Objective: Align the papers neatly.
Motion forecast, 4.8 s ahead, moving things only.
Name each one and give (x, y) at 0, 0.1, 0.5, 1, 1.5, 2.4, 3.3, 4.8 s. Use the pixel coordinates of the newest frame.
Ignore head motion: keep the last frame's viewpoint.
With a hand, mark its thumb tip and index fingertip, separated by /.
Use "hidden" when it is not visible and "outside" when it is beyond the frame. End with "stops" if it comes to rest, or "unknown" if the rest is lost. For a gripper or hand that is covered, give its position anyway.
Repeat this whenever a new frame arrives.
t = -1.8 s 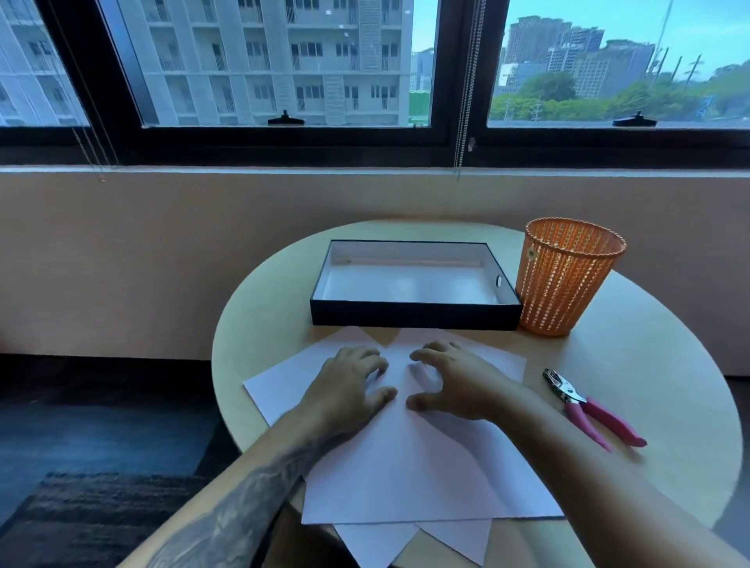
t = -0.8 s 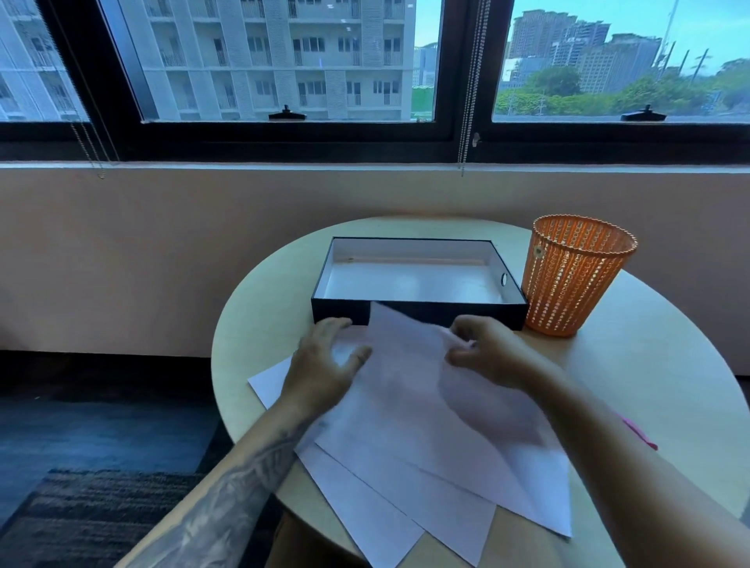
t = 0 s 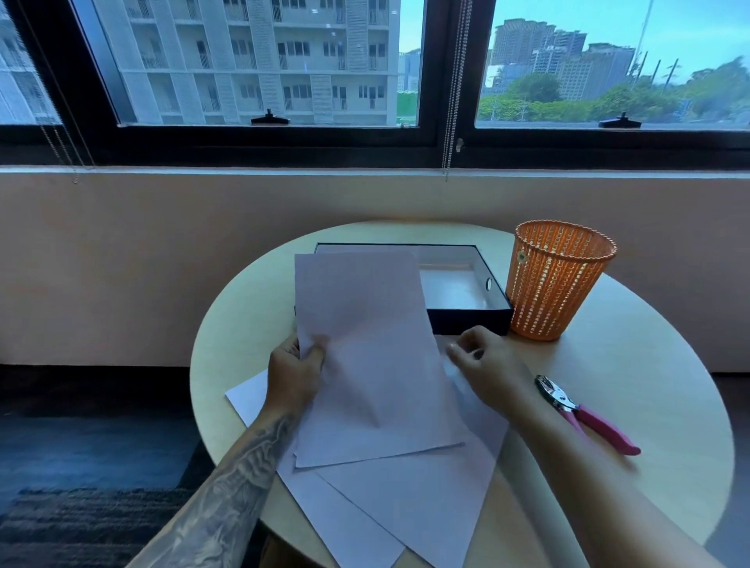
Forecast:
white paper sheet: (369, 355) (371, 354) (368, 351) (389, 366) (376, 344) (383, 242) (391, 290) (250, 298)
white paper sheet: (422, 474) (423, 470) (435, 476) (485, 397) (470, 380) (525, 174) hidden hidden
white paper sheet: (334, 509) (334, 509) (334, 509) (334, 509) (334, 509) (334, 509) (334, 509) (428, 450)
left hand: (325, 336)/(332, 340) (324, 335)/(331, 341) (319, 340)/(327, 340) (343, 343)/(348, 347) (335, 337)/(335, 325) (333, 253)/(334, 244) (330, 311)/(335, 294) (214, 327)/(215, 320)
right hand: (449, 345)/(457, 348) (449, 366)/(462, 344) (461, 387)/(465, 356) (471, 305)/(471, 291) (477, 294)/(488, 298) (482, 236)/(483, 224) (439, 307)/(447, 285) (446, 399)/(436, 386)

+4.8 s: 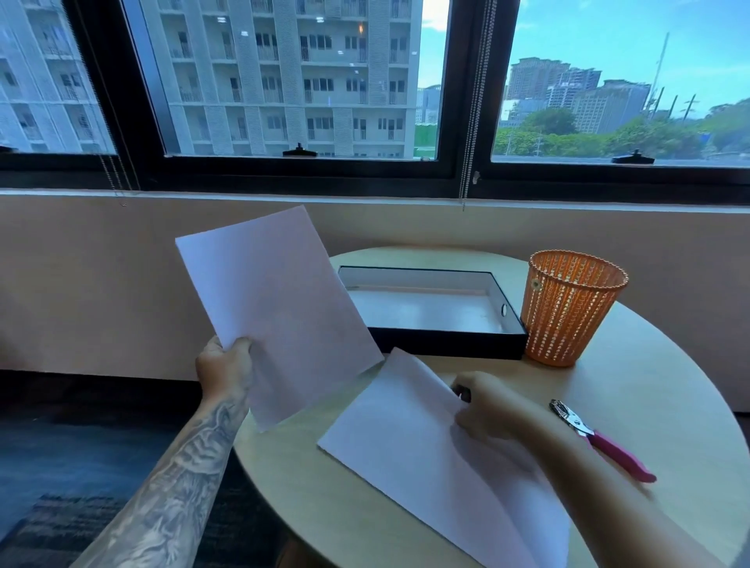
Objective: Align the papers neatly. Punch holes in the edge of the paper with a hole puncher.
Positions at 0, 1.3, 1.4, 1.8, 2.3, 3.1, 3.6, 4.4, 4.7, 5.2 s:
white paper sheet: (281, 314) (414, 283) (423, 313) (385, 292) (423, 319) (419, 341) (420, 337) (410, 310) (402, 317) (403, 313)
white paper sheet: (445, 463) (526, 239) hidden hidden hidden hidden hidden hidden hidden hidden
left hand: (247, 340)/(249, 333) (359, 309)/(362, 299) (362, 327)/(364, 324) (351, 317)/(354, 320) (312, 290)/(316, 284) (336, 356)/(343, 347) (344, 359)/(355, 352) (403, 359)/(413, 376) (431, 370)/(428, 374) (423, 376)/(418, 367)
right hand: (461, 418)/(452, 406) (472, 302)/(478, 289) (467, 323)/(473, 309) (468, 343)/(485, 335) (499, 348)/(496, 337) (494, 364)/(493, 348) (490, 378)/(483, 358) (465, 367)/(460, 355) (454, 376)/(453, 363) (451, 393)/(445, 374)

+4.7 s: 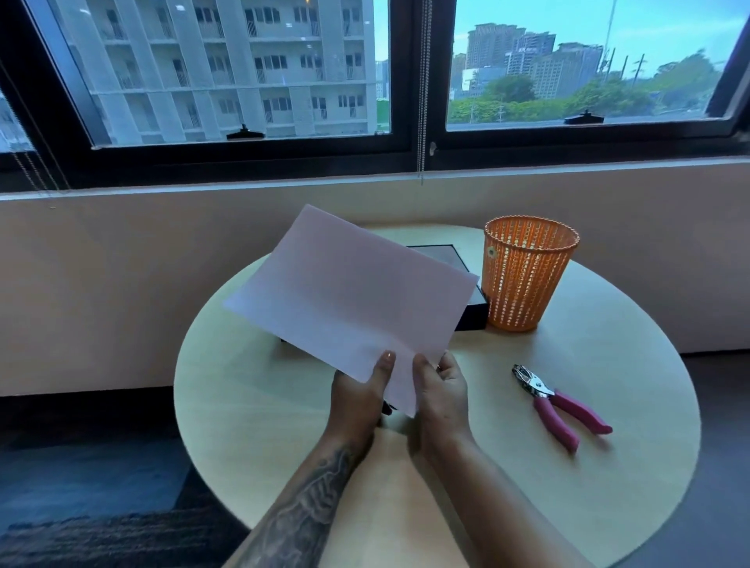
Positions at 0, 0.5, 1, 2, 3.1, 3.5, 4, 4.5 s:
white paper sheet: (357, 302) (358, 298) (333, 294) (318, 299) (333, 329) (331, 328) (331, 326) (320, 314)
pink-handled hole puncher: (553, 403) (553, 403) (524, 390) (429, 409) (407, 414) (396, 413) (401, 415) (411, 417)
left hand: (391, 354)/(389, 357) (384, 361)/(379, 351) (371, 355)/(370, 368) (363, 351)/(360, 357) (361, 351)/(371, 367) (362, 351)/(372, 365) (364, 354)/(370, 367) (372, 360)/(378, 365)
right hand: (415, 357)/(413, 344) (413, 374)/(406, 356) (514, 392)/(524, 372) (461, 375)/(430, 404) (421, 402)/(438, 438) (410, 402)/(431, 440) (412, 404)/(438, 442) (410, 406)/(446, 444)

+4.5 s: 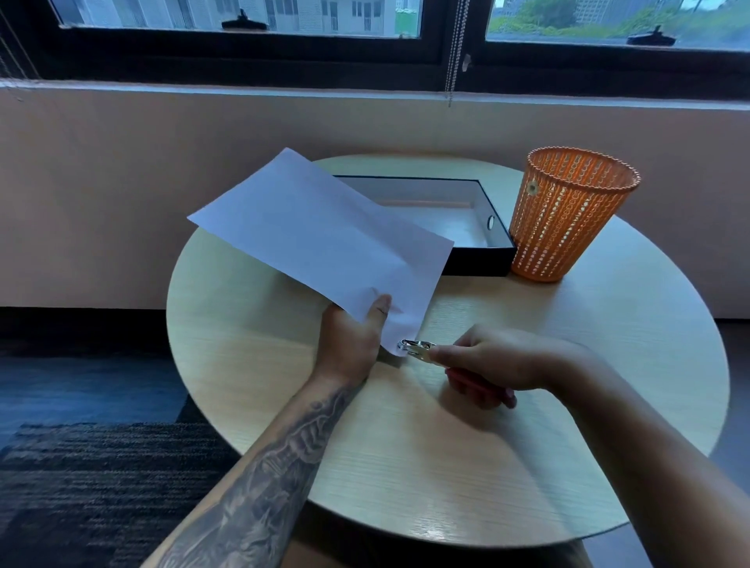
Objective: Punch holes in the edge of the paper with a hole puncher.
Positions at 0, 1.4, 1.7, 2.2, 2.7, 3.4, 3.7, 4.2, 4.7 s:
white paper sheet: (328, 240) (326, 246) (334, 253) (342, 252) stops
pink-handled hole puncher: (457, 369) (471, 364) (490, 336) (487, 336) (481, 330) (480, 329) (479, 331) (475, 338) (482, 338)
left hand: (384, 297)/(391, 302) (383, 296)/(385, 297) (379, 295)/(387, 296) (379, 296)/(380, 293) (378, 297)/(378, 292) (380, 298)/(380, 300) stops
right hand: (424, 348)/(458, 390) (440, 340)/(469, 379) (479, 318)/(479, 352) (467, 317)/(480, 357) (458, 309)/(472, 348) (457, 302)/(472, 347) (455, 305)/(474, 351) (446, 312)/(474, 353) (448, 315)/(479, 351)

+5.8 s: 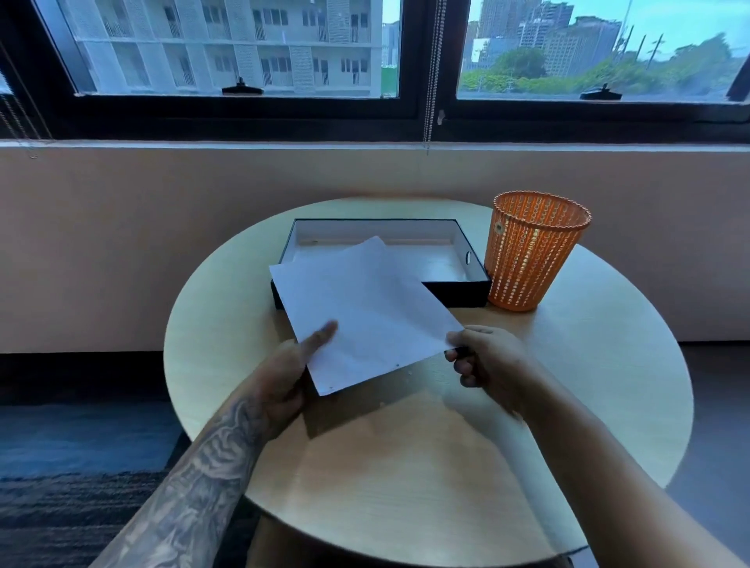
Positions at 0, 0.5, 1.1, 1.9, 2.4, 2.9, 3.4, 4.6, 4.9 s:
white paper sheet: (361, 314) (356, 298) (343, 297) (326, 286) (322, 292) (320, 291) (327, 281) (334, 275) (335, 278)
pink-handled hole puncher: (499, 364) (522, 373) (482, 355) (466, 386) (458, 384) (454, 384) (454, 385) (440, 384) (440, 386)
left hand: (335, 318)/(349, 319) (410, 335)/(422, 363) (413, 339)/(418, 371) (403, 321)/(417, 361) (403, 321)/(416, 362) (402, 324)/(412, 363) (406, 326)/(416, 363) (401, 334)/(400, 355) (402, 337)/(404, 358)
right hand: (447, 341)/(452, 341) (431, 335)/(426, 340) (464, 350)/(482, 335) (465, 366)/(435, 397) (455, 368)/(434, 395) (443, 366)/(432, 395) (443, 363)/(432, 397) (426, 348)/(428, 395) (425, 348)/(428, 396)

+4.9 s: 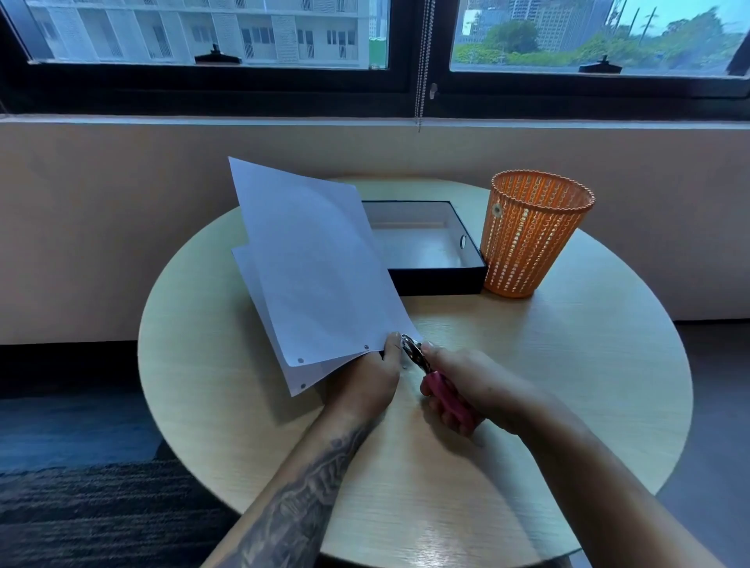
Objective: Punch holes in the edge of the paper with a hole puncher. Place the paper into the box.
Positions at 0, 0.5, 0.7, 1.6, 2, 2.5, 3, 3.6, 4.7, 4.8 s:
white paper sheet: (322, 267) (328, 266) (331, 262) (316, 289) (357, 302) (391, 230) (370, 160) (378, 208) (369, 187) (371, 194)
pink-handled hole puncher: (437, 382) (437, 383) (438, 383) (498, 361) (502, 381) stops
left hand: (396, 329)/(397, 351) (395, 331)/(391, 360) (396, 332)/(393, 349) (391, 331)/(393, 363) (424, 358)/(413, 400) (255, 273)/(329, 277) (301, 186)/(305, 167) (319, 233)/(328, 221) (265, 205)/(248, 172) (278, 215)/(283, 183)
right hand: (421, 341)/(424, 392) (419, 343)/(423, 394) (420, 345)/(425, 395) (490, 366)/(510, 372) (418, 275)/(410, 295) (447, 246)/(438, 225) (437, 197)/(433, 178) (426, 239)/(427, 220) (449, 214)/(442, 202) (447, 208)/(440, 199)

